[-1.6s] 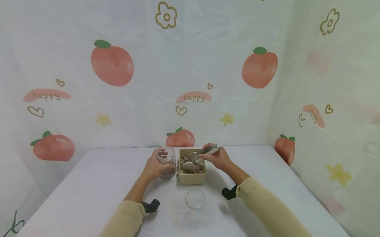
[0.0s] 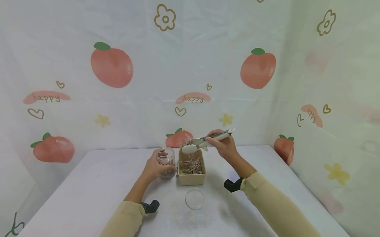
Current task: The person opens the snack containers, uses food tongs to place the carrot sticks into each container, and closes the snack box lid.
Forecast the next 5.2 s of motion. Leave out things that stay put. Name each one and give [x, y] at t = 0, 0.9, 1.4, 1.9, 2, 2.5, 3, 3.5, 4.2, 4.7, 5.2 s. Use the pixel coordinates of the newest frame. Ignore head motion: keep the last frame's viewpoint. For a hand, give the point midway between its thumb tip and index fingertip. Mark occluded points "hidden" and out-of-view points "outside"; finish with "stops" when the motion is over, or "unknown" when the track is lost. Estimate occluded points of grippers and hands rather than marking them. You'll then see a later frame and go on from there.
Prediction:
white and steel food tongs: [207, 140] [192, 132] [186, 135] [188, 141] [188, 143] [189, 142] [198, 138] [206, 140] [207, 149] [208, 151] [208, 152]
bunch of brownish carrot sticks: [186, 145] [166, 136] [160, 139] [164, 145] [165, 147] hidden hidden hidden hidden hidden hidden
right hand: [205, 138] [190, 129] [184, 133] [185, 140] [185, 140] [187, 140] [197, 136] [206, 137] [206, 145] [204, 151] [204, 152]

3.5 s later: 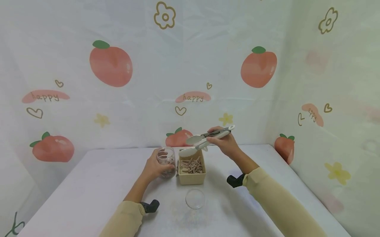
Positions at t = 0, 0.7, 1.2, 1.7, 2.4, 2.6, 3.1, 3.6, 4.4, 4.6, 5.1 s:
white and steel food tongs: [207, 140] [208, 148] [208, 150] [208, 152] [204, 151] [204, 150] [206, 149] [208, 144] [209, 136] [207, 135] [196, 133]
bunch of brownish carrot sticks: hidden hidden hidden hidden [191, 163] [191, 162] [191, 160] [190, 155] [186, 144] [183, 141] [169, 140]
right hand: [206, 136] [206, 145] [204, 151] [205, 152] [202, 150] [202, 150] [203, 148] [206, 143] [207, 133] [205, 132] [194, 130]

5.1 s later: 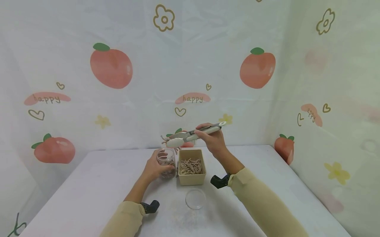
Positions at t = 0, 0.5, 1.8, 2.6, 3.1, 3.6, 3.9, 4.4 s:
white and steel food tongs: [195, 134] [187, 136] [189, 141] [207, 142] [211, 148] [210, 150] stops
right hand: [194, 131] [185, 133] [189, 138] [207, 139] [212, 145] [209, 148] [207, 149] [205, 151]

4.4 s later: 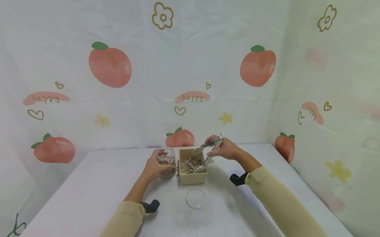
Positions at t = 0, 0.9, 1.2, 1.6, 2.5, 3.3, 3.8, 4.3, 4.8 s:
white and steel food tongs: [208, 151] [205, 150] [204, 149] [204, 149] [204, 152] [207, 149] [211, 144] [206, 135] [193, 134]
bunch of brownish carrot sticks: hidden [190, 162] [189, 161] [189, 161] [188, 162] [187, 158] [187, 151] [181, 142] [165, 143]
right hand: [205, 150] [203, 149] [202, 148] [202, 148] [203, 150] [206, 147] [210, 142] [205, 134] [190, 132]

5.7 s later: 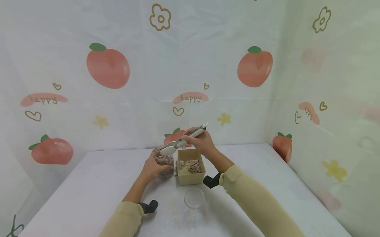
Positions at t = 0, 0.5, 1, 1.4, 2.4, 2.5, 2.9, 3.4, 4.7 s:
white and steel food tongs: [185, 139] [184, 139] [186, 137] [197, 135] [204, 148] [205, 149] [205, 149] [202, 150] [206, 143]
bunch of brownish carrot sticks: hidden hidden hidden hidden hidden hidden hidden [192, 164] [187, 154]
right hand: [181, 137] [181, 137] [185, 134] [196, 132] [202, 146] [201, 148] [202, 149] [200, 148] [203, 141]

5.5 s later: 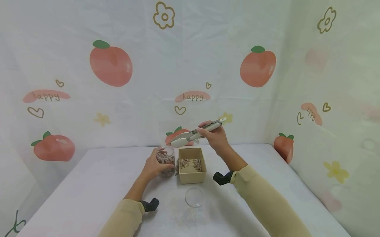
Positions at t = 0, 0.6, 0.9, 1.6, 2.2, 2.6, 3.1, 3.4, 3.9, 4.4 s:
white and steel food tongs: [198, 132] [189, 133] [191, 133] [206, 138] [206, 150] [202, 154] [201, 154] [200, 155] [200, 153] [203, 148]
bunch of brownish carrot sticks: [173, 142] [166, 151] hidden hidden hidden hidden hidden hidden hidden hidden
right hand: [196, 129] [188, 130] [191, 129] [205, 135] [205, 148] [202, 150] [200, 150] [199, 150] [197, 150] [201, 145]

